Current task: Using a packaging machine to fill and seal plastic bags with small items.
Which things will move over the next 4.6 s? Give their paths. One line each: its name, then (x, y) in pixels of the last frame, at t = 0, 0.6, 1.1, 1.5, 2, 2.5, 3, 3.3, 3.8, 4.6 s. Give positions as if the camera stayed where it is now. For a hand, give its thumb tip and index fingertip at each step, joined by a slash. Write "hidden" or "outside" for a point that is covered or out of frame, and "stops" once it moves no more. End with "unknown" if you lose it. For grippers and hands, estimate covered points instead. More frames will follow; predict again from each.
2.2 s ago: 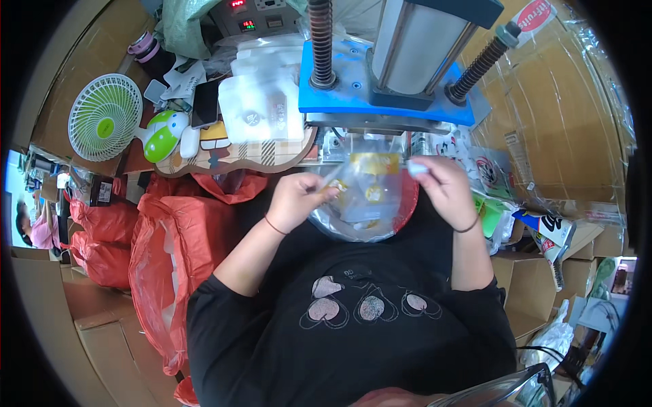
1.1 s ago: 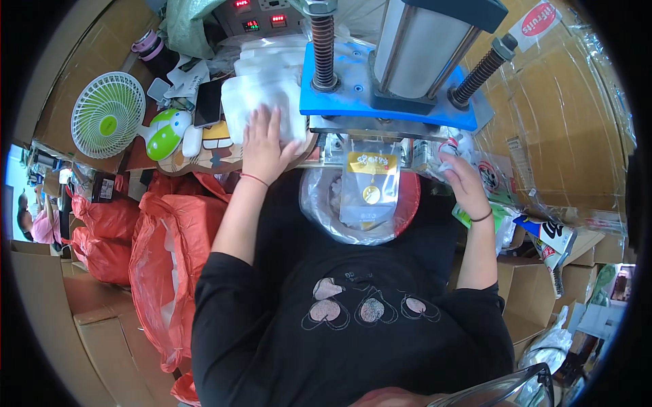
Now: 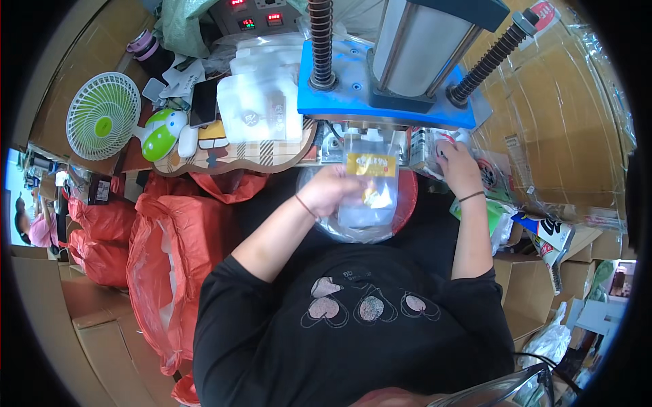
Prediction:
clear pouch with gold label: (260, 109) (281, 157) (366, 203) (369, 190) (377, 223) (370, 211) (365, 181) (366, 181) (364, 200) (364, 200)
clear pouch with gold label: hidden hidden hidden (260, 112) (260, 112) (260, 112) (260, 112) (260, 112) (260, 112) (285, 148)
white plastic spout: hidden (456, 168) (379, 171) (373, 140) (394, 198) (374, 166) (372, 169) (370, 172) (368, 175) hidden
left hand: (368, 181)/(374, 178) (296, 170)/(297, 155) (361, 201)/(366, 200) (368, 183)/(375, 177) (371, 239)/(378, 232) (370, 216)/(377, 207) (353, 179)/(359, 172) (347, 182)/(353, 176) (335, 195)/(331, 181) (290, 173)/(293, 161)
right hand: (442, 160)/(443, 147) (443, 168)/(449, 159) (387, 168)/(389, 166) (426, 164)/(427, 162) (402, 196)/(398, 186) (431, 175)/(428, 167) (444, 244)/(445, 242) (484, 230)/(485, 230) (471, 224)/(472, 224) (484, 244)/(485, 243)

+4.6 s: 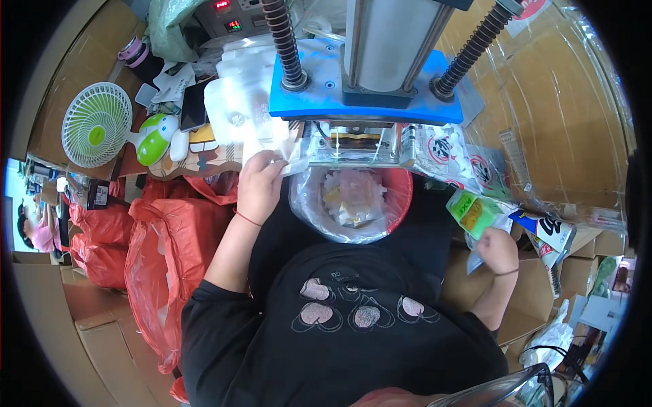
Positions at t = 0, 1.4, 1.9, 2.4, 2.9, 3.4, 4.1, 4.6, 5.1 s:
clear pouch with gold label: (273, 148) (373, 220) (360, 182) (359, 183) hidden hidden hidden hidden hidden
clear pouch with gold label: hidden (245, 109) (245, 109) (270, 149) (352, 203) (359, 188) (357, 182) hidden hidden
clear pouch with gold label: hidden hidden hidden hidden (246, 111) (246, 111) (295, 163) (363, 218) (360, 183)
white plastic spout: hidden hidden hidden hidden (372, 167) (365, 136) hidden hidden hidden
left hand: (279, 173)/(283, 160) (368, 219)/(375, 223) (359, 172)/(364, 165) (285, 166)/(284, 149) (343, 206)/(342, 208) (359, 189)/(365, 184) (287, 171)/(289, 165) (365, 215)/(370, 211) (355, 171)/(357, 163)
right hand: (482, 244)/(483, 242) (393, 182)/(382, 172) (434, 146)/(436, 129) (432, 144)/(437, 135) (382, 167)/(376, 159) (421, 161)/(421, 153) (387, 181)/(386, 168) (378, 174)/(376, 166) (432, 161)/(434, 151)

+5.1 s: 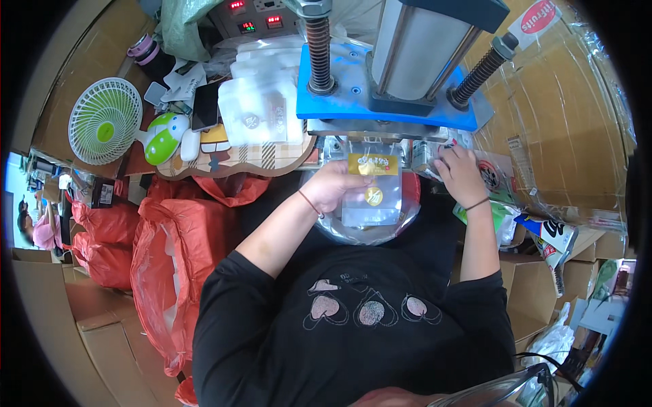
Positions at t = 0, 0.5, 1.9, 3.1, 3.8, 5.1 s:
clear pouch with gold label: (260, 112) (283, 159) (367, 184) hidden hidden hidden
clear pouch with gold label: hidden hidden (257, 112) (386, 222) (370, 184) hidden
clear pouch with gold label: hidden hidden hidden (259, 113) (260, 111) (369, 185)
left hand: (366, 174)/(368, 167) (295, 170)/(293, 156) (343, 165)/(333, 154) (379, 225)/(386, 222) (288, 134)/(270, 110) (367, 179)/(372, 173)
right hand: (440, 165)/(442, 155) (453, 169)/(450, 163) (435, 186)/(433, 167) (401, 189)/(397, 174) (461, 182)/(461, 168) (434, 171)/(428, 177)

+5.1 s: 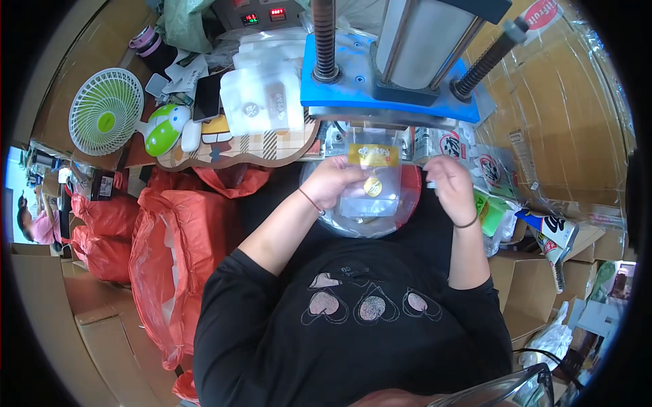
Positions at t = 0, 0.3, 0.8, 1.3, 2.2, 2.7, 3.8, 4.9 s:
clear pouch with gold label: (262, 102) (262, 102) (353, 184) (382, 214) (368, 177) (368, 177) hidden hidden
clear pouch with gold label: hidden hidden hidden (261, 103) (261, 103) (311, 164) (387, 213) (372, 176)
white plastic spout: (431, 184) (423, 198) (387, 170) (401, 175) hidden hidden hidden hidden
white plastic spout: hidden hidden hidden hidden hidden (396, 173) (415, 166) hidden
left hand: (369, 171)/(373, 165) (291, 120)/(274, 100) (332, 184)/(331, 182) (378, 220)/(384, 215) (332, 149)/(316, 129) (301, 168)/(304, 160) (382, 212)/(385, 214) (285, 131)/(277, 110)
right hand: (435, 163)/(429, 169) (419, 183)/(420, 185) (386, 168)/(388, 166) (416, 159)/(413, 151) (446, 146)/(448, 135) (400, 170)/(403, 161) (417, 157)/(417, 162) (451, 173)/(455, 164)

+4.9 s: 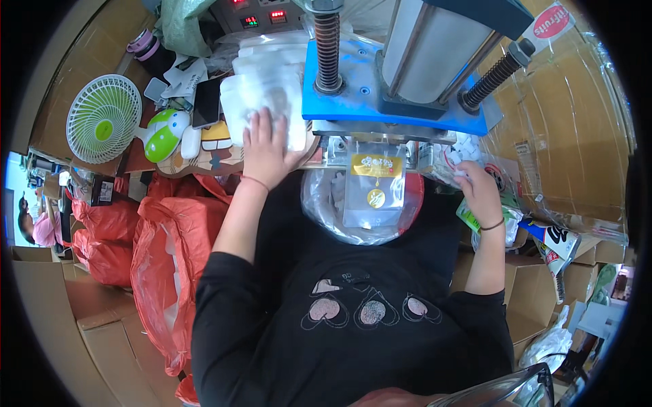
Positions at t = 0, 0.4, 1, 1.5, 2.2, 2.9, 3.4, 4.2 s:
clear pouch with gold label: (263, 114) (341, 189) (378, 200) (373, 186) hidden hidden hidden hidden
clear pouch with gold label: hidden hidden (261, 109) (264, 108) (373, 203) (376, 187) (376, 186) (382, 218)
white plastic spout: (459, 174) (393, 184) (385, 153) hidden hidden hidden hidden hidden
white plastic spout: hidden hidden hidden hidden (394, 175) hidden hidden (387, 162)
left hand: (287, 139)/(279, 117) (338, 196)/(336, 194) (378, 204)/(384, 200) (297, 132)/(273, 116) (359, 204)/(356, 206) (371, 184)/(377, 175) (373, 181)/(377, 177) (369, 236)/(369, 213)
right hand: (455, 182)/(459, 173) (397, 183)/(401, 177) (443, 168)/(447, 157) (453, 176)/(456, 163) (409, 179)/(408, 165) (448, 168)/(447, 157) stops

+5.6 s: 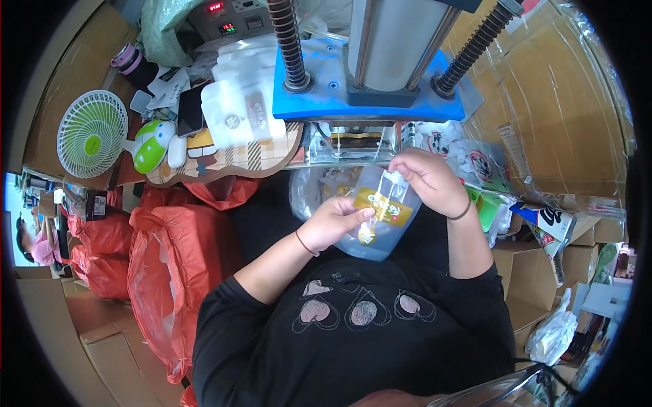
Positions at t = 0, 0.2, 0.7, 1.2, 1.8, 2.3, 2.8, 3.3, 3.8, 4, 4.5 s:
clear pouch with gold label: (378, 215) (375, 208) (360, 180) (360, 180) hidden hidden hidden hidden hidden hidden hidden
clear pouch with gold label: (243, 114) (243, 114) (243, 114) (316, 178) (362, 197) (356, 182) hidden hidden hidden hidden hidden
clear pouch with gold label: hidden hidden hidden hidden (242, 113) (257, 140) (344, 187) (359, 182) (357, 181) (357, 181) hidden
clear pouch with gold label: hidden hidden hidden hidden hidden hidden hidden (245, 111) (265, 145) (306, 173) (371, 211)
white plastic spout: (395, 176) (384, 160) hidden hidden hidden hidden hidden hidden hidden hidden hidden
white plastic spout: hidden hidden hidden (386, 174) (367, 147) hidden hidden hidden hidden hidden hidden
white plastic spout: hidden hidden hidden hidden (433, 178) (410, 176) (358, 155) hidden hidden hidden hidden
white plastic spout: hidden hidden hidden hidden hidden hidden hidden hidden (443, 150) (396, 168) (384, 173)
left hand: (374, 214)/(377, 215) (373, 216)/(379, 212) (287, 137)/(271, 122) (309, 184)/(309, 179) (364, 197)/(370, 193) (282, 159)/(279, 135) (341, 195)/(341, 192) (360, 175)/(365, 170) (285, 163)/(288, 149) (298, 178)/(302, 176) (369, 209)/(374, 206)
right hand: (395, 172)/(391, 163) (420, 147)/(421, 132) (426, 152)/(424, 138) (395, 171)/(394, 163) (429, 149)/(426, 154) (411, 168)/(412, 165) (373, 155)/(371, 148) (436, 152)/(437, 139) (437, 153)/(440, 145) (403, 164)/(405, 156) (385, 175)/(382, 166)

